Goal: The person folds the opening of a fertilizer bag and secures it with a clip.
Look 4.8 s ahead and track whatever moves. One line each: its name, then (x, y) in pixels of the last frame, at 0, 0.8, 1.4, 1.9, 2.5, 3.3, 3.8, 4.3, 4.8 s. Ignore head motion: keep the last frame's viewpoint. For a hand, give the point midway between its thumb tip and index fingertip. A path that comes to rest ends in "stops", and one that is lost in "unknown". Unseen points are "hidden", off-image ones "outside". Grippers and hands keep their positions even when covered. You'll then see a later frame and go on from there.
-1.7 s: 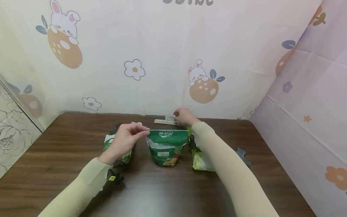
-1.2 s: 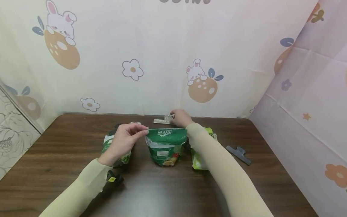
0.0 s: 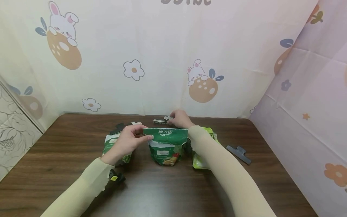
white patterned bag clip: (168, 121) (170, 114) (169, 117) (167, 121) (164, 129) (165, 129) (167, 129) (167, 129) (166, 126)
left hand: (156, 136) (157, 137) (158, 136) (158, 136) (158, 136) (159, 138) (154, 146) (156, 147) (157, 145)
right hand: (174, 120) (178, 112) (179, 115) (178, 119) (173, 126) (174, 125) (189, 127) (184, 144) (183, 146)

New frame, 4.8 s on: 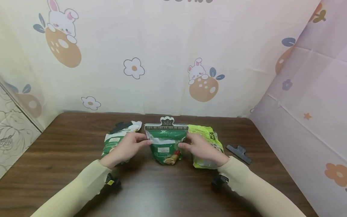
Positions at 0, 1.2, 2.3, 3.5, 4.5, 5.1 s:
dark green snack pouch: (166, 145) (167, 142) (167, 147) (171, 151) stops
white patterned bag clip: (166, 125) (167, 122) (166, 129) hidden (153, 130) (153, 130)
left hand: (157, 144) (158, 137) (158, 141) (184, 130) (207, 124) (206, 126)
right hand: (183, 145) (185, 137) (185, 144) (224, 136) (228, 140) (226, 143)

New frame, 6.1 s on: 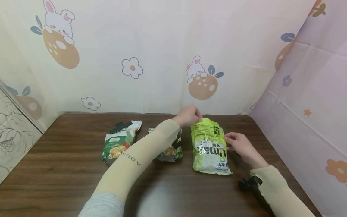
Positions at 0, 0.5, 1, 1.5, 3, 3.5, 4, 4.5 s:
lime green Umax bag: (209, 146) (210, 144) (210, 139) stops
left hand: (207, 120) (209, 117) (213, 113) (216, 114) (225, 118) (227, 119) (226, 119) (229, 120)
right hand: (229, 138) (231, 135) (235, 130) (236, 128) (234, 133) (232, 132) (234, 122) (228, 122)

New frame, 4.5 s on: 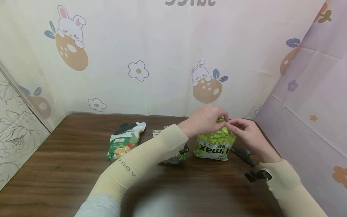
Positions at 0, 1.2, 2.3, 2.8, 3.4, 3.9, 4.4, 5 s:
left hand: (233, 124) (230, 124) (227, 129) stops
right hand: (232, 125) (234, 132) (237, 137) (241, 138) (251, 149) (252, 151) (251, 151) (250, 145)

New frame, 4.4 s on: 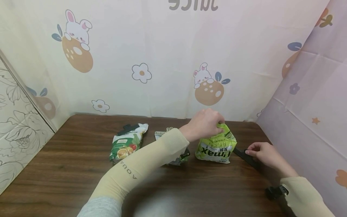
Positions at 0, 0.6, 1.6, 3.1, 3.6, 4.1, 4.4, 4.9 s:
dark gray bag clip: (246, 157) (247, 154) (241, 138) (229, 133) (228, 132) (229, 130) (228, 129) (227, 127)
left hand: (228, 131) (229, 131) (229, 131) (228, 130) (228, 130) (225, 127) (215, 125) (212, 124)
right hand: (253, 153) (252, 147) (253, 135) (240, 129) (238, 130) (234, 136) stops

